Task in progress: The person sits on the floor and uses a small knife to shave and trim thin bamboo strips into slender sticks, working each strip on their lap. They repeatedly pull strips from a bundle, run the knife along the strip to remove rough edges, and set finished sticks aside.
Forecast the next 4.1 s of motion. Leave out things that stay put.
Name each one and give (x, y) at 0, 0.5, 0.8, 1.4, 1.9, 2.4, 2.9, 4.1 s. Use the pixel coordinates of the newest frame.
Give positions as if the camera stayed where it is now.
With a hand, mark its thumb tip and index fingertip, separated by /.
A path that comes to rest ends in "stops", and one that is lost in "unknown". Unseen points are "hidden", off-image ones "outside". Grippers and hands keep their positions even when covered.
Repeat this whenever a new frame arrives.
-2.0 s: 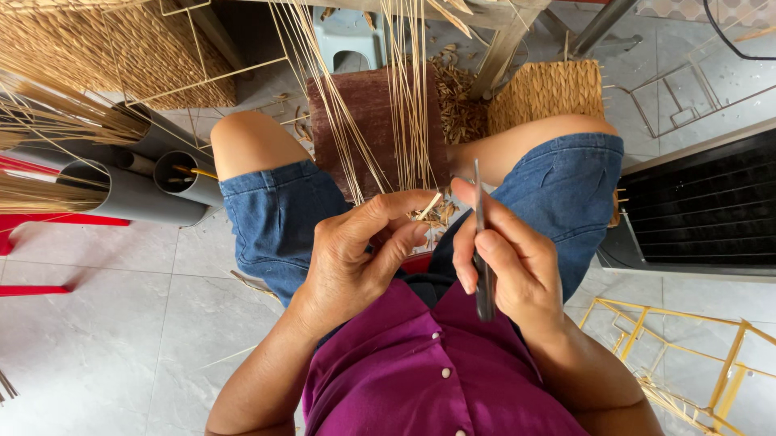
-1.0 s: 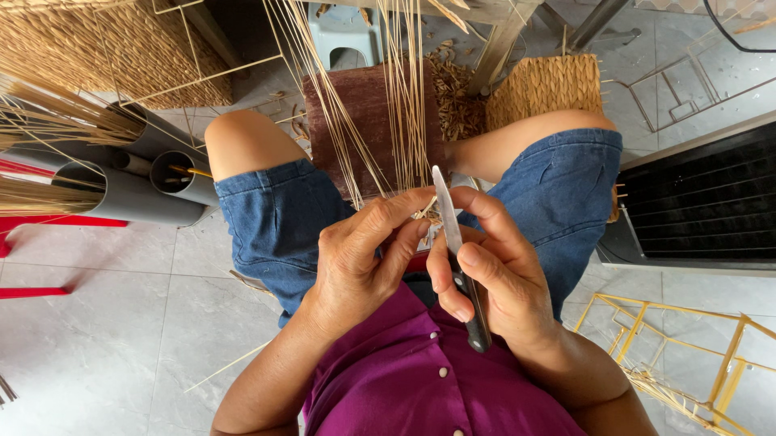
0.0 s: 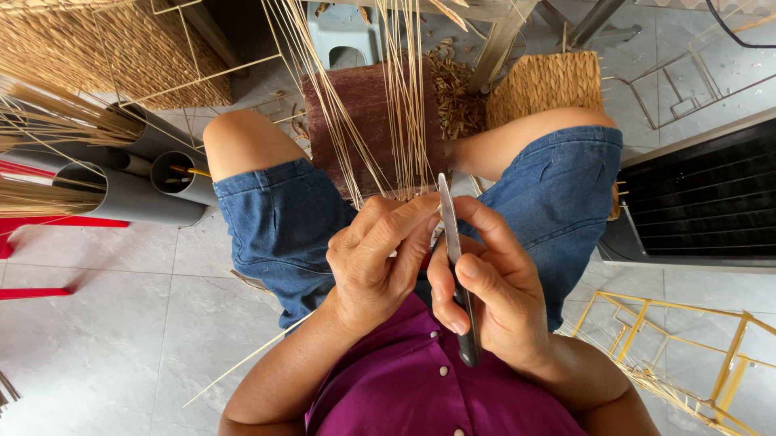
long thin bamboo strip: (289, 331) (295, 327) (300, 324) (295, 328) (293, 330) (285, 335) (269, 343) (264, 286)
left hand: (434, 218)/(432, 196) (430, 221)/(432, 200) (433, 221)/(435, 201) (436, 212)/(432, 205) (438, 212)/(432, 205) (435, 218)/(434, 209) (437, 226)/(439, 214) (410, 227)/(420, 231)
right hand: (474, 263)/(451, 200) (474, 265)/(447, 206) (474, 260)/(449, 206) (473, 247)/(452, 199) (483, 259)/(457, 200) (481, 263)/(448, 206) (485, 260)/(453, 203) (478, 263)/(435, 220)

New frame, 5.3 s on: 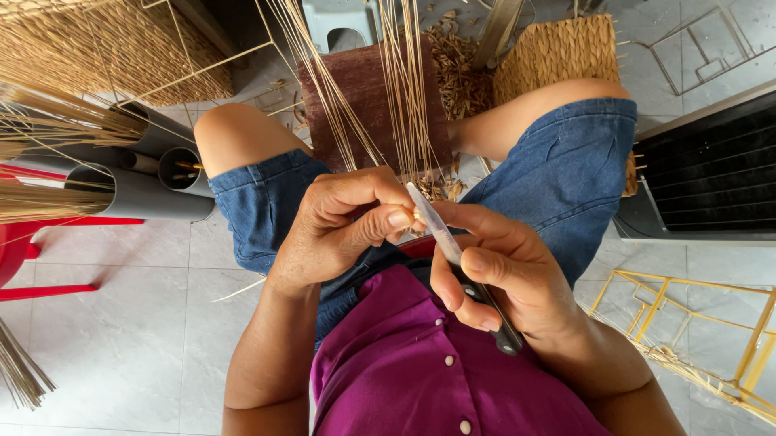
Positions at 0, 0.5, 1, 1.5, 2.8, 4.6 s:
small black-handled knife: (458, 266) (458, 268) (457, 268) (459, 267) (466, 247) (456, 216)
long thin bamboo strip: (257, 283) (260, 286) (260, 282) (261, 285) (267, 271) (400, 174)
left hand: (406, 216)/(414, 219) (406, 217)/(415, 222) (405, 216)/(414, 220) (409, 216)/(416, 220) (417, 215)/(423, 208) (459, 138)/(459, 138)
right hand: (476, 254)/(428, 208) (474, 253)/(430, 211) (473, 254)/(424, 215) (475, 253)/(432, 209) (480, 231)/(446, 193) (445, 181)/(423, 162)

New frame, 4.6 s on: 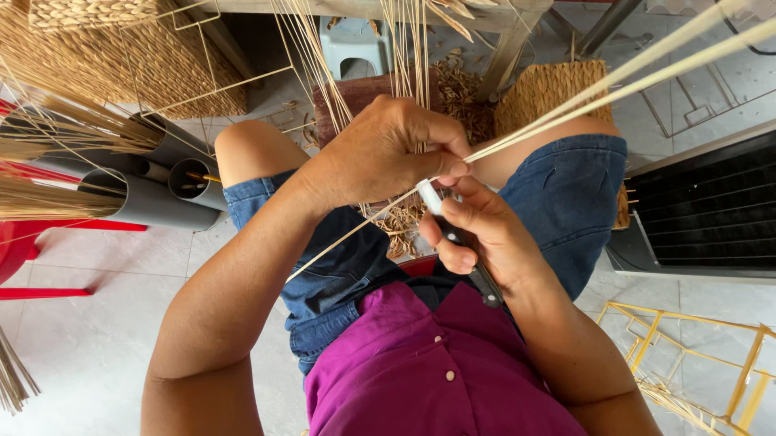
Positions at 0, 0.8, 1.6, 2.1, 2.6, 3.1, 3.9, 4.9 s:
small black-handled knife: (456, 239) (422, 251) (474, 232) (446, 247) (475, 239) (524, 235) (648, 217) (475, 231)
long thin bamboo strip: (406, 196) (443, 193) (462, 163) (471, 192) (487, 192) (482, 195) (497, 193) (226, 111)
slender split bamboo stick: (606, 81) (489, 90) (486, 108) (486, 108) (486, 108) (486, 108) (486, 108) (461, 100)
left hand: (462, 167)/(462, 167) (469, 6)/outside (399, 230)/(408, 222) (415, 239)/(424, 230) (413, 255)/(424, 243) (388, 261)/(402, 249) (320, 269)/(333, 264) (216, 119)/(220, 107)
right hand: (448, 205)/(428, 187) (415, 225)/(388, 220) (463, 215)/(449, 178) (440, 244)/(424, 209) (466, 228)/(449, 214) (523, 198)/(516, 158) (700, 161)/(702, 138) (450, 184)/(447, 191)

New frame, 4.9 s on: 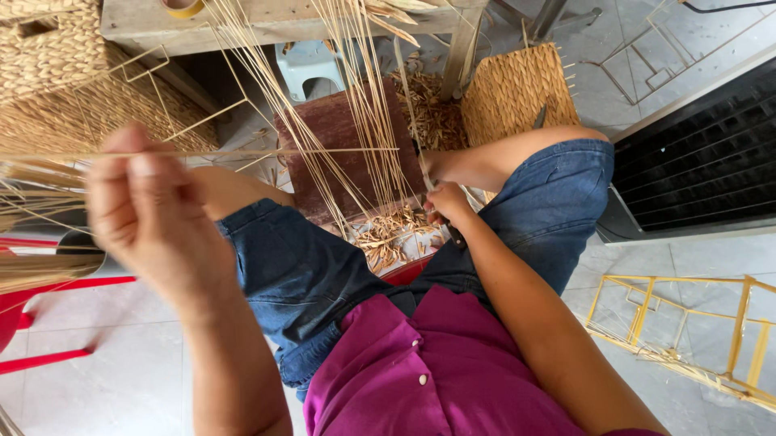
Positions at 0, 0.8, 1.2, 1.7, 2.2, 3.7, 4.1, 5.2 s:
small black-handled knife: (450, 226) (434, 208) (458, 198) (532, 168) (418, 252) (524, 194) (421, 237) (418, 247)
long thin bamboo strip: (158, 154) (225, 169) (350, 174) (435, 181) (432, 186) (419, 182) (418, 186) (419, 194)
left hand: (149, 163)/(151, 151) (312, 151)/(312, 147) (403, 181)/(407, 164) (353, 230)/(351, 218) (367, 247)/(370, 230) (344, 252)/(349, 237) (353, 252)/(358, 234) (364, 256)/(378, 248)
right hand: (417, 185)/(416, 191) (420, 179)/(409, 159) (457, 171)/(450, 138) (545, 137)/(545, 105) (404, 235)/(380, 214) (524, 163)/(529, 124) (429, 241)/(415, 189) (409, 238)/(387, 210)

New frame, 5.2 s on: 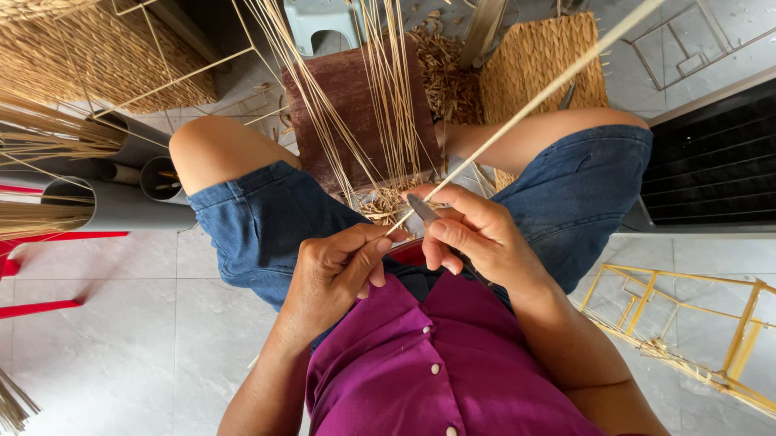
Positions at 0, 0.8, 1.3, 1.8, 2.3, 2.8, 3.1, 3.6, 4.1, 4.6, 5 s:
small black-handled knife: (444, 235) (467, 223) (495, 210) (436, 239) (466, 228) (466, 223) (480, 215) (493, 207) (521, 191) (501, 190) (564, 174)
long thin bamboo strip: (451, 177) (452, 176) (459, 178) (457, 173) (455, 182) (453, 178) (452, 184) (453, 185) (456, 179) (446, 159) (398, 135)
left hand: (385, 240)/(400, 233) (369, 254)/(382, 249) (359, 262)/(371, 255) (401, 226)/(410, 217) (397, 241)/(405, 236) (383, 247)/(390, 236) (379, 254)/(386, 245) (370, 263)/(375, 250) (369, 247)/(379, 230) (373, 232)/(378, 220) (346, 223)/(357, 205)
right hand: (435, 224)/(413, 192) (457, 202)/(434, 180) (486, 182)/(463, 160) (431, 229)/(408, 194) (458, 202)/(434, 187) (457, 197)/(436, 181) (472, 187)/(451, 171) (491, 174)/(471, 157) (520, 157)/(514, 116) (504, 162)/(516, 110) (573, 128)/(588, 79)

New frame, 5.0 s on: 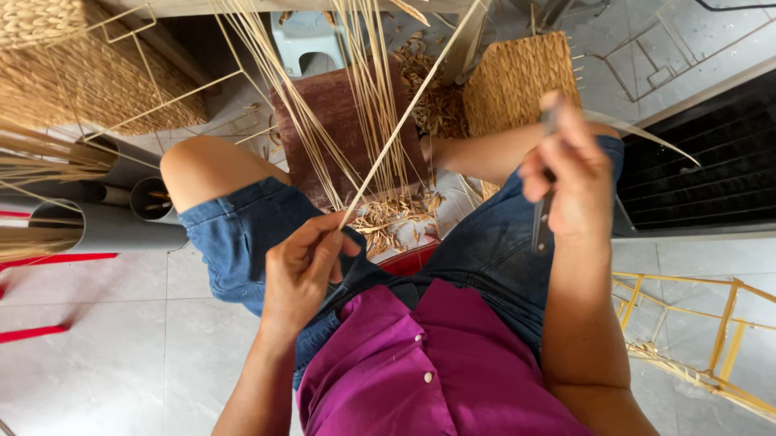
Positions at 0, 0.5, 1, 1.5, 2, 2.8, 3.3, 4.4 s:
small black-handled knife: (544, 182) (443, 235) (484, 212) (452, 247) (436, 233) (457, 184) (453, 161) (408, 77)
long thin bamboo strip: (386, 149) (428, 172) (445, 189) (395, 163) (409, 165) (429, 165) (315, 1) (381, 19)
left hand: (338, 234)/(348, 217) (387, 224)/(393, 213) (380, 247)/(390, 239) (367, 220)/(383, 208) (375, 217)/(385, 208) (388, 223)/(400, 220) outside (361, 135)/(362, 126)
right hand: (550, 138)/(562, 93) (424, 218)/(402, 181) (477, 185)/(455, 163) (440, 228)/(408, 195) (432, 215)/(415, 173) (449, 153)/(432, 137) (443, 132)/(430, 131) (386, 67)/(388, 71)

